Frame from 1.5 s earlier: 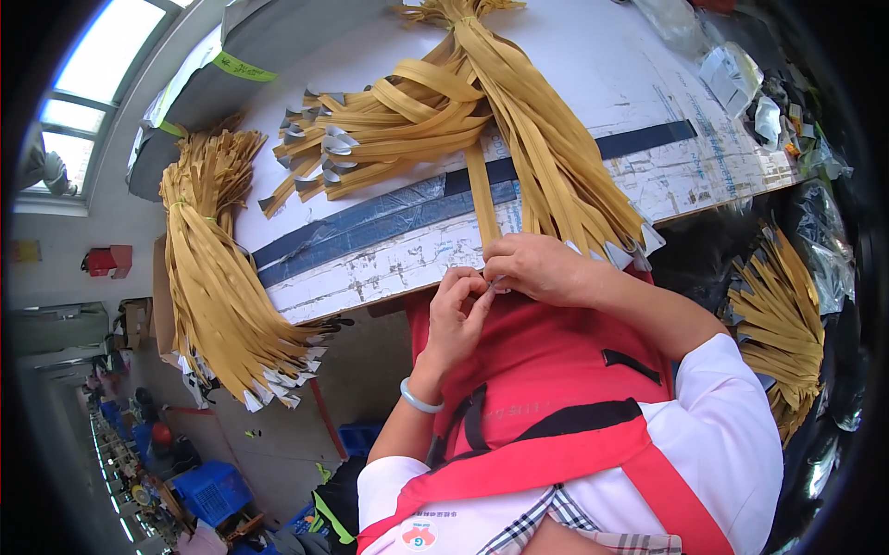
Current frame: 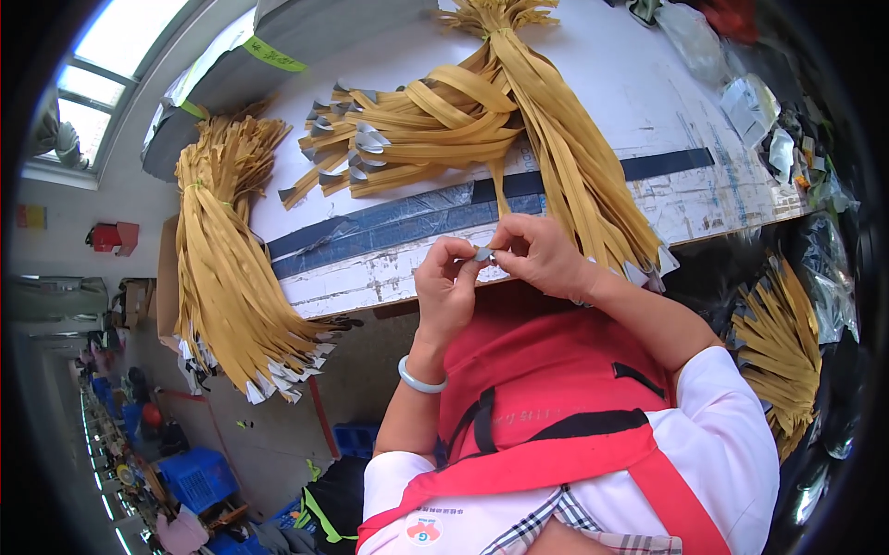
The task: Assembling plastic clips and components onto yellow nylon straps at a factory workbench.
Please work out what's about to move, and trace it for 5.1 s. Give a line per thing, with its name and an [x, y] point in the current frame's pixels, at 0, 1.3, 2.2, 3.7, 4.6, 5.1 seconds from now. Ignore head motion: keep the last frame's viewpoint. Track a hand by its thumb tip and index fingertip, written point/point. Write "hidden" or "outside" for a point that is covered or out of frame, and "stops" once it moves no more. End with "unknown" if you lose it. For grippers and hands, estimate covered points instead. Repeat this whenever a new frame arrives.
yellow nylon strap with gray tip: hidden [553, 188] [535, 158] [537, 165] [515, 165] hidden
left hand: [487, 260]/[480, 255] [526, 286]/[539, 270] [518, 255]/[515, 252] [505, 255]/[500, 237] [478, 246]/[473, 224] [536, 300]/[528, 293]
right hand: [495, 256]/[502, 253] [553, 247]/[561, 242] [527, 256]/[525, 239] [519, 242]/[520, 237] [504, 234]/[505, 241] [559, 272]/[560, 267]

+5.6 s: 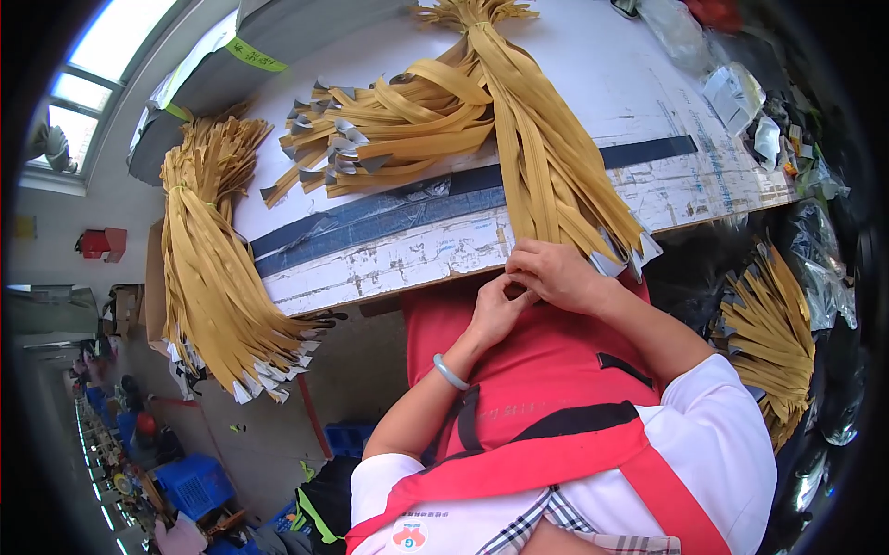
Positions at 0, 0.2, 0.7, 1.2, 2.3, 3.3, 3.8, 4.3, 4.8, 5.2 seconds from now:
yellow nylon strap with gray tip: [511, 180] [511, 178] [501, 159] [493, 143] [455, 115] [433, 135] stops
yellow nylon strap with gray tip: hidden hidden hidden hidden hidden [517, 136] [510, 135] [516, 145] [429, 104] [443, 87]
left hand: [532, 290]/[529, 283] [517, 292]/[515, 284] [494, 300]/[494, 287] [488, 275]/[483, 262] [344, 255]/[336, 250] [516, 277]/[511, 271] [504, 238]/[499, 230] [492, 248]/[493, 240] [317, 231]/[315, 227] [554, 291]/[567, 277]
right hand: [516, 277]/[519, 274] [520, 276]/[523, 271] [506, 290]/[504, 283] [495, 264]/[499, 262] [546, 204]/[554, 210] [527, 278]/[529, 269] [518, 248]/[526, 240] [514, 239]/[516, 235] [552, 222]/[560, 224] [566, 238]/[576, 236]

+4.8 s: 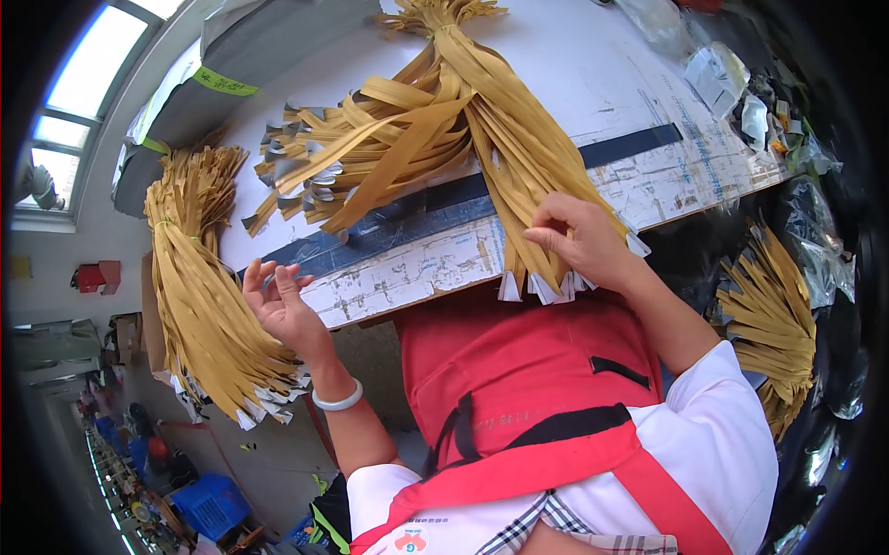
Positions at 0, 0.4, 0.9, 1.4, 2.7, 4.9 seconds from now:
yellow nylon strap with gray tip: [396, 119] [408, 101] stops
yellow nylon strap with gray tip: hidden [491, 181] [485, 167] [483, 167] [469, 168] [470, 165]
left hand: [295, 265]/[292, 261] [541, 301]/[554, 286] [495, 293]/[492, 288] [487, 288]/[483, 280] [472, 285]/[463, 287] [485, 271]/[484, 265]
right hand: [532, 234]/[541, 235] [549, 248]/[560, 245] [517, 288]/[513, 279] [501, 296]/[509, 287] [490, 264]/[496, 259] [493, 256]/[494, 246]

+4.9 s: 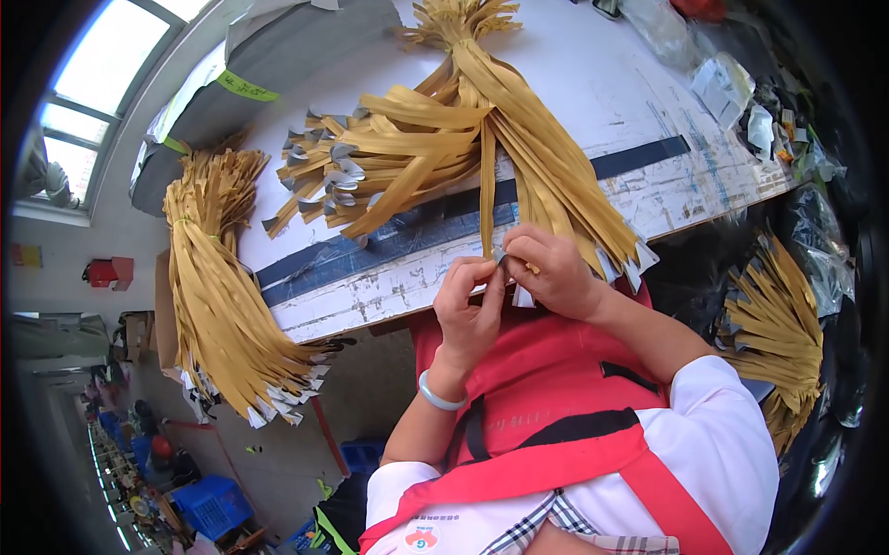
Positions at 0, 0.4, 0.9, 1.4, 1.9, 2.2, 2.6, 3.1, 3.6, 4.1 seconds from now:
yellow nylon strap with gray tip: [488, 175] [502, 180] [435, 186] [435, 186] [435, 186] [435, 186] [435, 186] [435, 186] [435, 186] hidden
yellow nylon strap with gray tip: hidden hidden [527, 202] [520, 196] [506, 186] [505, 184] [506, 184] [504, 180] [504, 174] [436, 178]
left hand: [501, 275]/[500, 269] [496, 283]/[490, 279] [346, 278]/[339, 273] [515, 301]/[524, 296] [494, 293]/[488, 285] [489, 285]/[483, 281] [492, 286]/[488, 280] [500, 279]/[492, 270] [482, 271]/[481, 262] [343, 237]/[330, 231]
right hand: [508, 261]/[509, 252] [512, 267]/[513, 269] [555, 252]/[566, 256] [548, 282]/[558, 277] [513, 291]/[513, 284] [508, 300]/[509, 284] [506, 299]/[507, 281] [507, 279]/[516, 270] [498, 261]/[497, 255] [540, 221]/[548, 230]

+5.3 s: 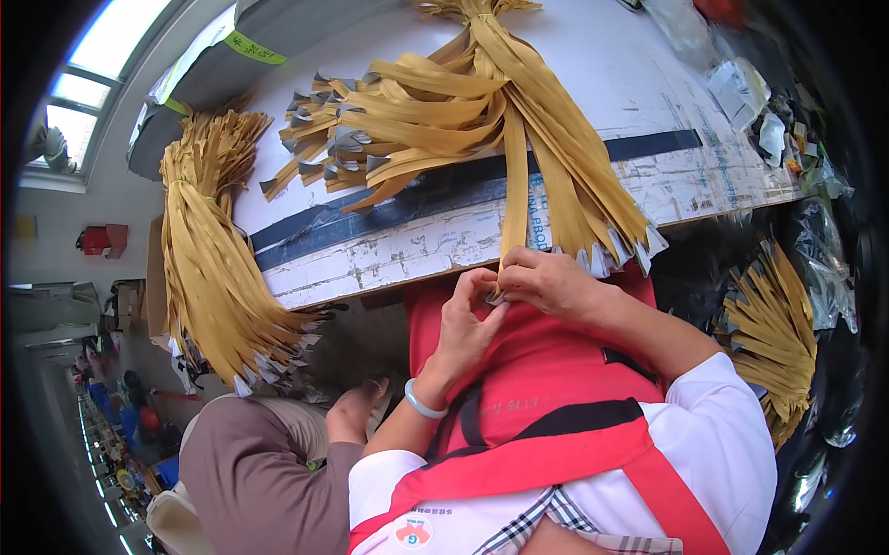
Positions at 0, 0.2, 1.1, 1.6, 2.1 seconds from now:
left hand: [504, 303]/[494, 276] [505, 304]/[497, 277] [503, 288]/[497, 271] [504, 285]/[502, 278] [494, 280]/[491, 272]
right hand: [508, 296]/[508, 287] [509, 295]/[510, 287] [514, 272]/[513, 271] [510, 282]/[515, 278] [510, 260]/[511, 256]

